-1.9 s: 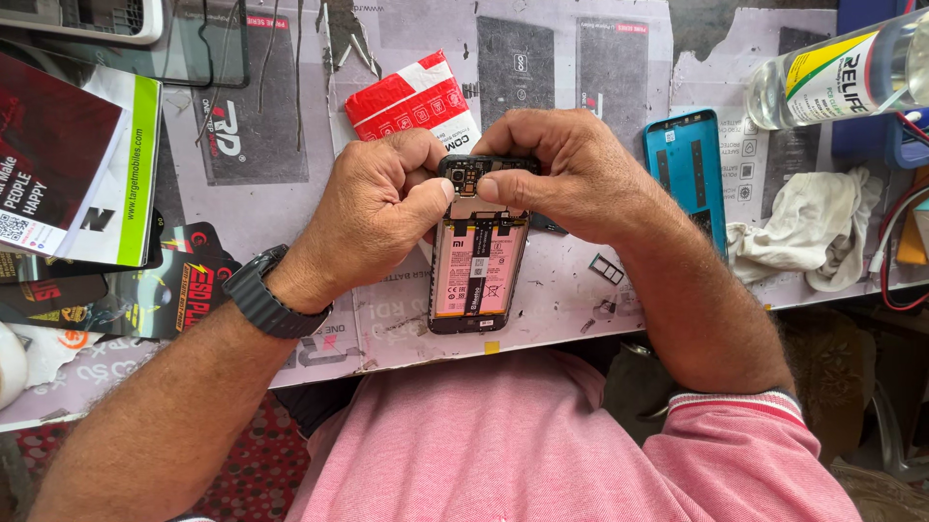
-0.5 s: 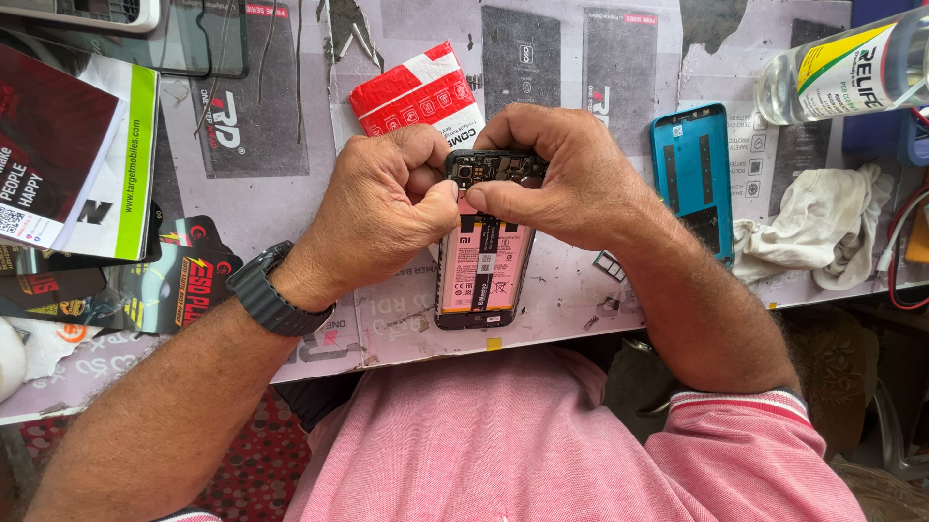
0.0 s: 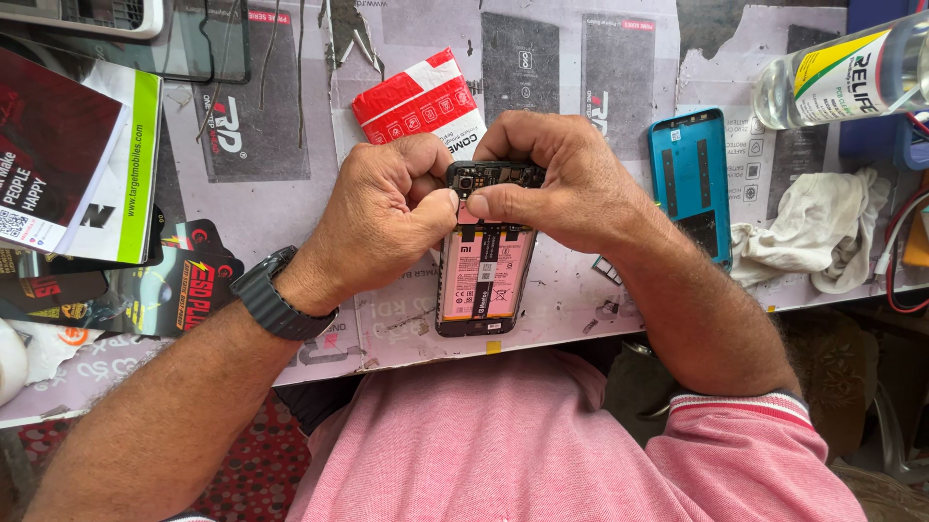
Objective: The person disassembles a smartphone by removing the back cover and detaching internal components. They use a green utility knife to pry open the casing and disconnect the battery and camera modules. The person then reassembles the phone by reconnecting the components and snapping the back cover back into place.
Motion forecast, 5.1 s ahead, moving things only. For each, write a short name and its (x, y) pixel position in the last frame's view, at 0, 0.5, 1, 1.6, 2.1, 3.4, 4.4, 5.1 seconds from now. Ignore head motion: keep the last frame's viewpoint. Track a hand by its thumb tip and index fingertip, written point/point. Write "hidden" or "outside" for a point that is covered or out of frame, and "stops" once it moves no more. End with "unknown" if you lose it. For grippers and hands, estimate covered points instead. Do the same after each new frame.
phone motherboard with metal shield: (491, 183) (498, 189) (496, 205) (484, 206) (482, 207) (493, 206) (482, 208) (475, 208)
left hand: (453, 198)/(457, 202) (457, 204)/(455, 209) (459, 209)/(467, 209) stops
right hand: (470, 211)/(482, 183) (485, 213)/(481, 182) (514, 176)/(489, 182) (498, 185)/(492, 190) (492, 182)/(487, 187) (516, 209)/(512, 194) (504, 195)/(501, 192) (478, 200)/(487, 191)

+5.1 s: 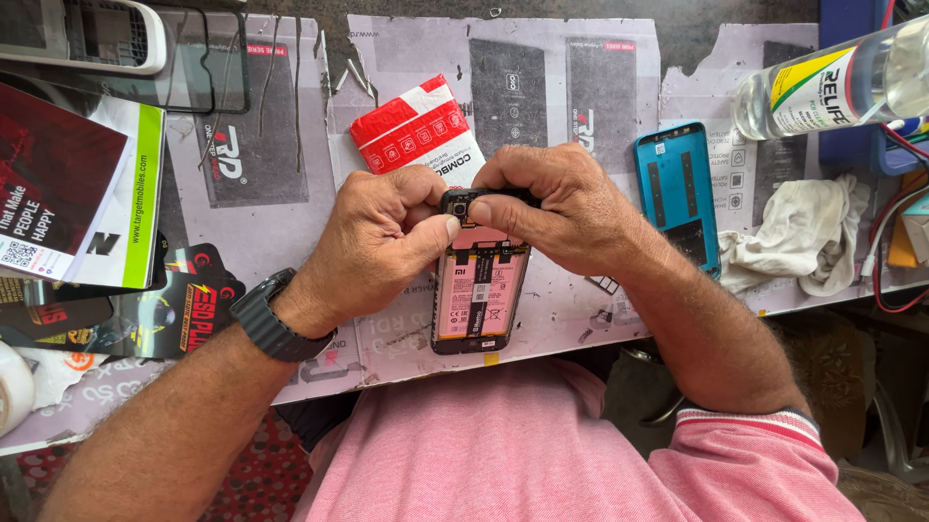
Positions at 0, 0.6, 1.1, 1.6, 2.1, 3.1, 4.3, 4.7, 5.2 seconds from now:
opened smartphone with exposed battery: (480, 271) (477, 271) (479, 268) (480, 265) (481, 268) (477, 270) (440, 276) (446, 285) (420, 386)
small black plastic board cover: hidden hidden hidden hidden hidden (543, 212) (536, 215) (551, 213) (571, 164)
phone motherboard with metal shield: (469, 220) (466, 221) (469, 217) (475, 217) (485, 206) (486, 210) (482, 223) (485, 234) (456, 325)
left hand: (451, 225)/(452, 231) (445, 230)/(450, 229) (445, 230)/(458, 218) (442, 236)/(461, 217) (449, 237)/(460, 218) (450, 226)/(457, 219) (435, 214)/(468, 168) (437, 226)/(462, 184) (420, 316)/(416, 293)
right hand: (472, 213)/(481, 204) (470, 209)/(480, 200) (474, 203)/(483, 195) (472, 201)/(484, 191) (482, 233)/(481, 191) (481, 242)/(479, 183) (537, 248)/(543, 204) (545, 255)/(553, 229) (483, 360)/(499, 361)

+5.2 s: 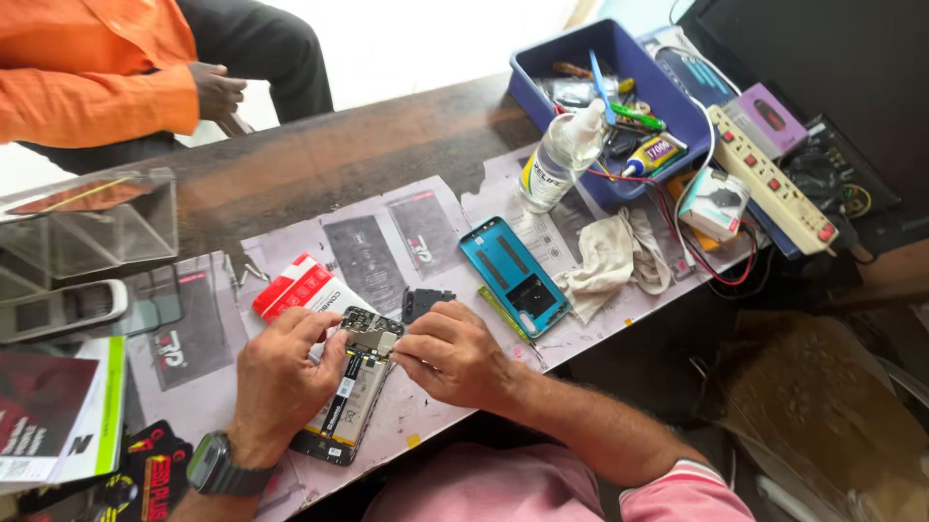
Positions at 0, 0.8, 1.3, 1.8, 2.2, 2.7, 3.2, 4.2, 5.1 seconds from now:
opened smartphone with exposed battery: (348, 386) (356, 299) (362, 277) (365, 274) (364, 267) (362, 261) (369, 266) (366, 268) (360, 272)
phone motherboard with metal shield: (370, 332) (374, 260) (382, 241) (382, 239) (381, 229) (377, 224) (383, 232) (381, 235) (377, 237)
left hand: (345, 335)/(339, 317) (344, 308)/(319, 289) (371, 302)/(338, 267) (381, 313)/(347, 266) (379, 305)/(342, 258) (372, 302)/(340, 249) (380, 304)/(346, 256) (383, 306)/(347, 258) (377, 312)/(345, 265)
right hand: (395, 355)/(402, 348) (393, 284)/(402, 282) (395, 263)/(403, 262) (400, 270)/(407, 267) (399, 263)/(405, 259) (393, 276)/(401, 269) (399, 275)/(407, 272) (400, 270)/(407, 267) (516, 259)/(521, 238)

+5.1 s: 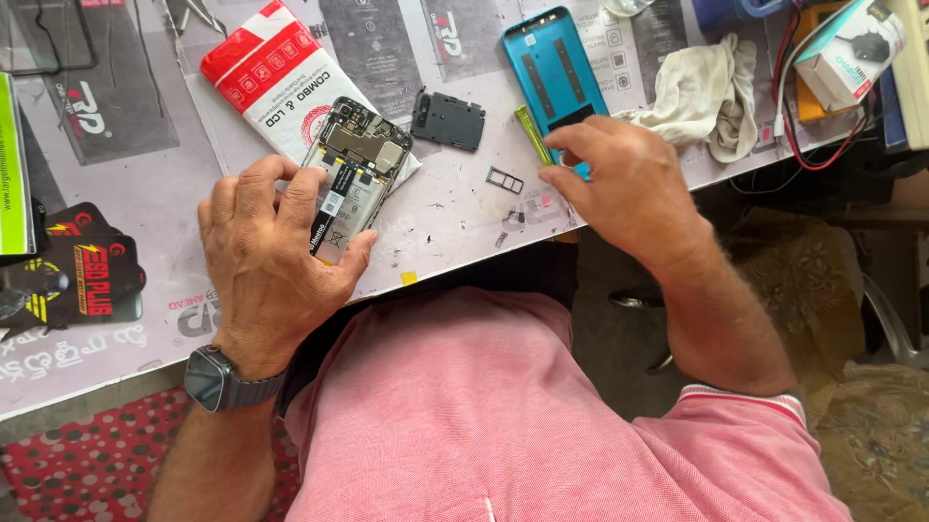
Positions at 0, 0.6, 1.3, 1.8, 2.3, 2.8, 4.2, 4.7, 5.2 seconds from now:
opened smartphone with exposed battery: (345, 186) (344, 204) (349, 215) (347, 209) (337, 237) (337, 234) (349, 214) (352, 211) (364, 218)
thin lime-green screwdriver: (540, 145) (535, 149) (615, 125) (456, 160) (456, 180) (466, 182) (540, 153) stops
phone motherboard with metal shield: (366, 139) (360, 159) (370, 166) (366, 169) (365, 175) (367, 175) (376, 159) (380, 155) (405, 164)
left hand: (370, 238)/(325, 176) (365, 256)/(314, 191) (374, 266)/(326, 206) (367, 249)/(324, 188) (343, 222)/(324, 176) (345, 227)/(329, 183) (345, 152)/(319, 146) (349, 142)/(322, 141) (382, 160)/(335, 152)
right hand: (545, 174)/(553, 146) (539, 160)/(532, 118) (623, 129)/(617, 118) (446, 166)/(454, 148) (439, 188)/(450, 165) (448, 186)/(465, 166) outside outside outside

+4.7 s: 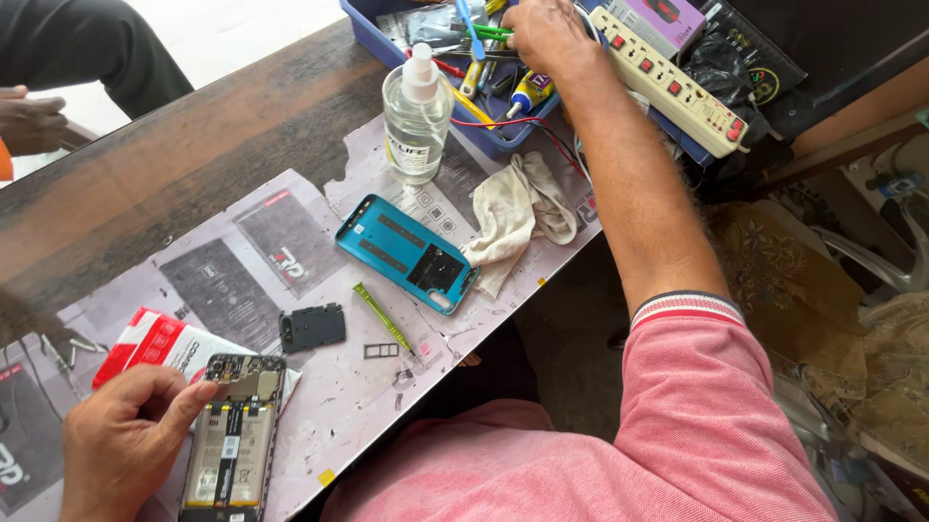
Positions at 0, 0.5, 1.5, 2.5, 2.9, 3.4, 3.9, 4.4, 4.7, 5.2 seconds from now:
opened smartphone with exposed battery: (232, 442) (236, 451) (209, 452) (210, 450) (211, 449) (214, 445) (214, 445) (213, 443) (215, 441) (210, 449)
green utility knife: (501, 33) (554, 119) (330, 377) (333, 367) (329, 391) (336, 360) (334, 358) (353, 371) (348, 359) (333, 375)
phone motherboard with metal shield: (245, 380) (259, 387) (219, 391) (222, 388) (221, 389) (226, 385) (227, 384) (227, 384) (230, 382) (221, 390)
left hand: (208, 387)/(186, 394) (234, 396)/(192, 406) (217, 428)/(195, 405) (220, 425)/(203, 411) (218, 431)/(193, 413) (223, 429)/(209, 415) (220, 428)/(217, 408) (220, 426)/(213, 410) (222, 425)/(215, 409) (203, 436)/(191, 403)
right hand: (509, 40)/(506, 27) (482, 162)/(475, 141) (323, 383)/(313, 367) (329, 376)/(316, 362) (324, 402)/(307, 387) (331, 371)/(319, 356) (331, 367)/(320, 353) (345, 382)/(334, 366) (343, 368)/(334, 355) (326, 386)/(314, 370)

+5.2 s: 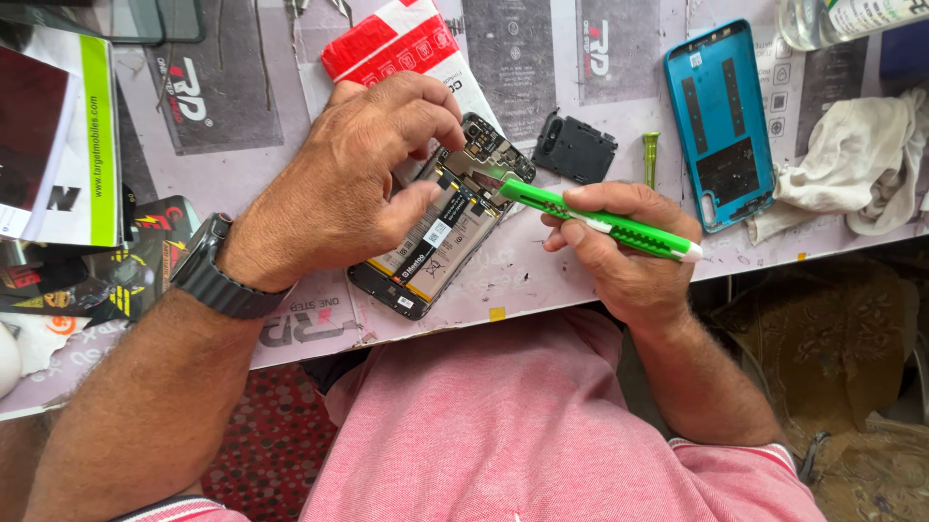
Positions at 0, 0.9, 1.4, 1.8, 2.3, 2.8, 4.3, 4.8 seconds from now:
opened smartphone with exposed battery: (441, 218) (438, 218) (437, 225) (434, 227) (433, 238) (434, 239) (429, 239) (422, 241)
green utility knife: (592, 219) (614, 272) (611, 235) (623, 202) (615, 192) (632, 239) (646, 268) (646, 268)
phone motherboard with metal shield: (486, 158) (485, 162) (482, 168) (481, 170) (476, 181) (477, 180) (466, 176) (468, 178)
left hand: (432, 196)/(454, 152) (464, 222)/(460, 141) (457, 193)/(466, 128) (460, 191)/(470, 105) (452, 196)/(474, 130) (450, 196)/(474, 141) (456, 212)/(459, 110) (444, 264)/(411, 145)
right hand: (570, 224)/(574, 199) (587, 260)/(608, 242) (585, 236)/(606, 211) (610, 215)/(612, 184) (614, 206)/(607, 173) (614, 252)/(628, 228) (499, 204)/(497, 163) (500, 202)/(510, 151)

